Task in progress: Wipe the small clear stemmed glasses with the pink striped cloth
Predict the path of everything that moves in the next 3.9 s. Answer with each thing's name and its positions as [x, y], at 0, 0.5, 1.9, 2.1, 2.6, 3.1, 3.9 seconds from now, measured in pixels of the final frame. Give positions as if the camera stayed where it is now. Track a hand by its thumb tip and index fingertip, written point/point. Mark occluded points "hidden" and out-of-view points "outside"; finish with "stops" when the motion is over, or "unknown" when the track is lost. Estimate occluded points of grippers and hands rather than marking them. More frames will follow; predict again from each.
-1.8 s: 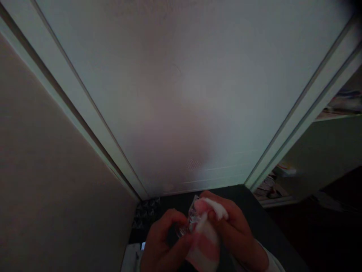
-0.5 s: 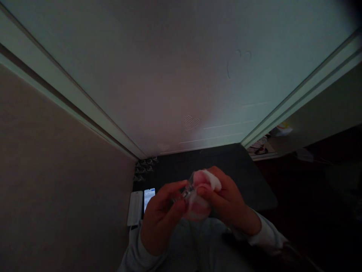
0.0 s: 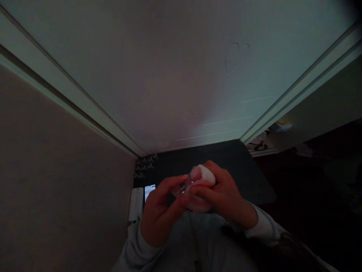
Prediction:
small clear stemmed glass: [185, 187] [187, 183] [183, 181] [185, 182] [188, 184] [189, 174] [181, 175]
pink and white striped cloth: [200, 187] [196, 192] [196, 190] [196, 192] [196, 189] [200, 179] [192, 186]
left hand: [184, 197]/[186, 179] [180, 191]/[184, 180] [175, 176]/[185, 175] [176, 179]/[187, 177] [182, 189]/[178, 171] [187, 192]/[181, 177] [175, 183]/[173, 176]
right hand: [188, 188]/[196, 184] [198, 178]/[201, 187] [189, 181]/[191, 180] [193, 178]/[193, 180] [198, 173]/[200, 180] [200, 163]/[198, 169] [187, 178]/[192, 177]

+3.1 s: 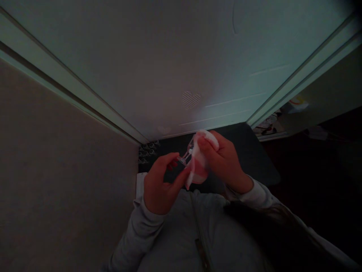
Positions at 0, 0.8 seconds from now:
small clear stemmed glass: [187, 153] [180, 154]
pink and white striped cloth: [199, 158] [191, 165]
left hand: [185, 171]/[179, 156] [173, 162]/[171, 156]
right hand: [199, 141]/[197, 148] [185, 157]/[191, 156]

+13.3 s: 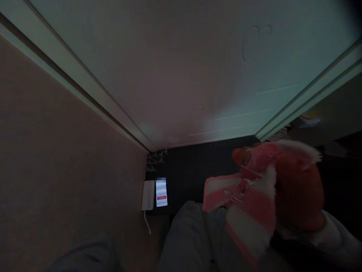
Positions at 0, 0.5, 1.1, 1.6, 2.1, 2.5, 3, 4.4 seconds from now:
small clear stemmed glass: hidden [247, 178] [242, 180] [231, 183] [244, 182] [234, 180] [223, 180] [213, 179]
pink and white striped cloth: hidden [256, 196] [250, 187] [236, 188] [249, 186] [241, 185] [231, 185] [225, 186]

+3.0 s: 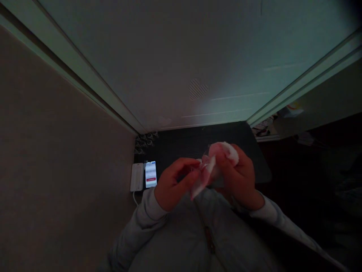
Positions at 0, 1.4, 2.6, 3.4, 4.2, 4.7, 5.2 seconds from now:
small clear stemmed glass: [206, 161] [197, 160] [192, 158] stops
pink and white striped cloth: [213, 165] [207, 166] [203, 163] [204, 163] [202, 163] [203, 163] [202, 160]
left hand: [197, 174]/[200, 164] [189, 175]/[189, 166] [187, 168]/[186, 155] [184, 167]/[183, 156] [183, 166]/[186, 159] [190, 171]/[191, 162] [191, 172]/[191, 161]
right hand: [214, 156]/[212, 157] [198, 168]/[201, 160] [201, 158]/[196, 160] [199, 164]/[198, 156] [198, 163]/[198, 164] [205, 156]/[201, 163] [196, 162]/[198, 161]

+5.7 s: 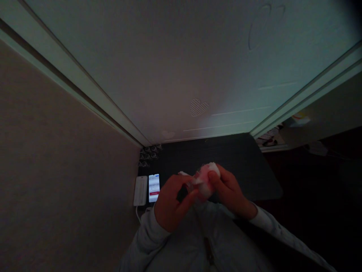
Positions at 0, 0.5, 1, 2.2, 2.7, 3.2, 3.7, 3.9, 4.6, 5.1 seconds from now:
left hand: [194, 191]/[194, 181] [184, 183]/[190, 184] [194, 194]/[194, 182] [193, 193]/[195, 183] [192, 191]/[193, 182] [192, 191]/[194, 184] [187, 185]/[191, 184] [184, 181]/[189, 184] [189, 190]/[186, 176] [187, 186]/[184, 178]
right hand: [209, 174]/[201, 178] [198, 186]/[194, 181] [202, 182]/[197, 181] [206, 184]/[201, 183] [199, 188]/[198, 184] [198, 190]/[199, 188] [199, 189]/[198, 189] [199, 189]/[198, 191] [201, 180]/[199, 181] [200, 184]/[199, 183]

